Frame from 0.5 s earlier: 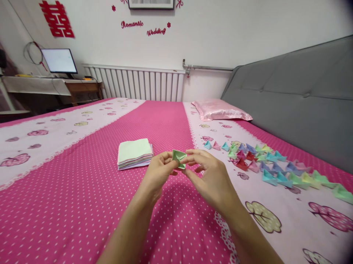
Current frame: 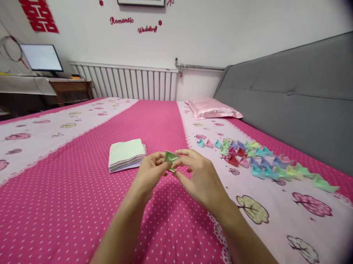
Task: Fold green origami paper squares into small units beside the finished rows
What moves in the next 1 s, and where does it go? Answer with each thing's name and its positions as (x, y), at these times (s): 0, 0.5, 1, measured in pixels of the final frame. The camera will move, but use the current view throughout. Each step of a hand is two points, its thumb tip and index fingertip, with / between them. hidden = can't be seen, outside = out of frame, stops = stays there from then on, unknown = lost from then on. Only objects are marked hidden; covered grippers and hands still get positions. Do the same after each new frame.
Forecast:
green origami boat: (171, 159) (172, 158) (187, 150)
left hand: (173, 164)/(176, 159) (176, 160)/(176, 156) (170, 150)/(165, 147)
right hand: (178, 171)/(172, 167) (180, 168)/(174, 166) (192, 157)/(190, 156)

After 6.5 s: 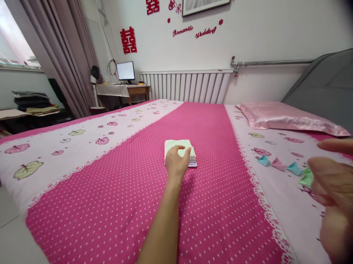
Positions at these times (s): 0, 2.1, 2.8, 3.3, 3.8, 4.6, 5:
light green paper square: (179, 146) (199, 135) (243, 189) (251, 189) (243, 186) (245, 194) (246, 193)
left hand: (188, 149)/(186, 149) (183, 146)/(185, 144) (218, 174)/(226, 176) (254, 208)/(253, 188) (246, 206)/(239, 179) (227, 176)/(217, 169) (230, 173)/(222, 169)

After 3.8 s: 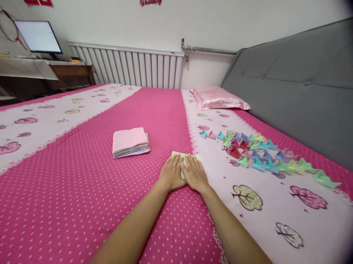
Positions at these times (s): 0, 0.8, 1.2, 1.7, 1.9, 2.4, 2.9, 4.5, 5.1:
light green paper square: (185, 163) (187, 168) (187, 167) (186, 164) (188, 163) (190, 159) (183, 162) (197, 158) (191, 171)
left hand: (188, 177)/(184, 158) (172, 158)/(166, 154) (173, 155)/(170, 153) (174, 154)/(175, 155) (177, 154)/(179, 155) (190, 157)/(191, 152) (183, 156)/(188, 157) (209, 178)/(198, 155) (204, 172)/(192, 151)
right hand: (182, 164)/(186, 156) (208, 158)/(210, 154) (200, 165)/(208, 155) (196, 168)/(194, 159) (196, 166)/(195, 157) (194, 162)/(192, 150) (190, 162)/(196, 147) (213, 163)/(197, 148) (203, 161)/(183, 155)

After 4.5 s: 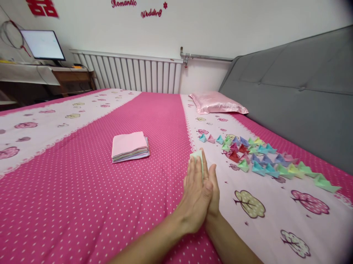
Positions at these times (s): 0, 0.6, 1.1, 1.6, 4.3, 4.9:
light green paper square: (197, 163) (191, 176) (189, 176) (183, 176) (183, 163) (180, 169)
left hand: (209, 183)/(198, 159) (204, 176)/(192, 156) (201, 174)/(185, 155) (180, 166)/(180, 150) unknown
right hand: (213, 167)/(197, 153) (203, 165)/(183, 159) unknown

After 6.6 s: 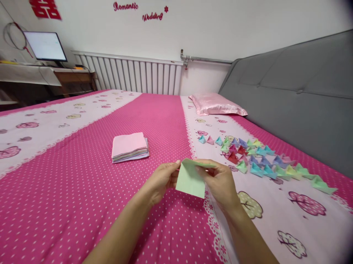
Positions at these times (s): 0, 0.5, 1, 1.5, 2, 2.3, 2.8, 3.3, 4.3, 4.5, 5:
light green paper square: (192, 177) (194, 177) (193, 175) (197, 171) (196, 176) (197, 180) (192, 174) (191, 171) (192, 178) stops
left hand: (184, 161)/(189, 172) (189, 168)/(193, 169) (192, 168)/(190, 172) (196, 172)/(196, 181) (189, 169)/(188, 182) (191, 172)/(186, 187) (189, 166)/(190, 178) (187, 164)/(190, 168) (190, 171)/(192, 168) (189, 169)/(192, 170) (186, 165)/(188, 170)
right hand: (198, 167)/(193, 161) (198, 174)/(187, 162) (197, 164)/(195, 160) (202, 160)/(203, 163) (200, 162)/(198, 160) (200, 163)/(199, 165) (197, 164)/(195, 162) (200, 162)/(198, 162) (196, 167)/(194, 168) (196, 167)/(193, 167) (198, 165)/(195, 166)

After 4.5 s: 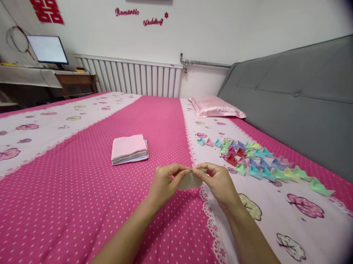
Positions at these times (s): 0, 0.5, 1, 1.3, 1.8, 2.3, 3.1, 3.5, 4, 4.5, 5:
light green paper square: (191, 180) (191, 180) (189, 175) (191, 169) (191, 174) (190, 176) (185, 170) (190, 165) (184, 169) (180, 171) (178, 171)
left hand: (188, 171)/(191, 172) (185, 167)/(187, 172) (186, 164)/(185, 165) (195, 175)/(195, 172) (190, 177)/(191, 182) (191, 180)/(191, 184) (186, 168)/(178, 155) (179, 158)/(188, 160) (177, 160)/(179, 162) (178, 161)/(180, 163) (180, 162)/(182, 165)
right hand: (195, 170)/(193, 169) (197, 167)/(195, 168) (196, 170)/(194, 170) (199, 165)/(197, 167) (197, 168)/(196, 162) (200, 165)/(195, 162) (195, 175)/(193, 171) (201, 165)/(200, 166) (196, 173)/(190, 172) (192, 180)/(179, 176) (199, 176)/(188, 176)

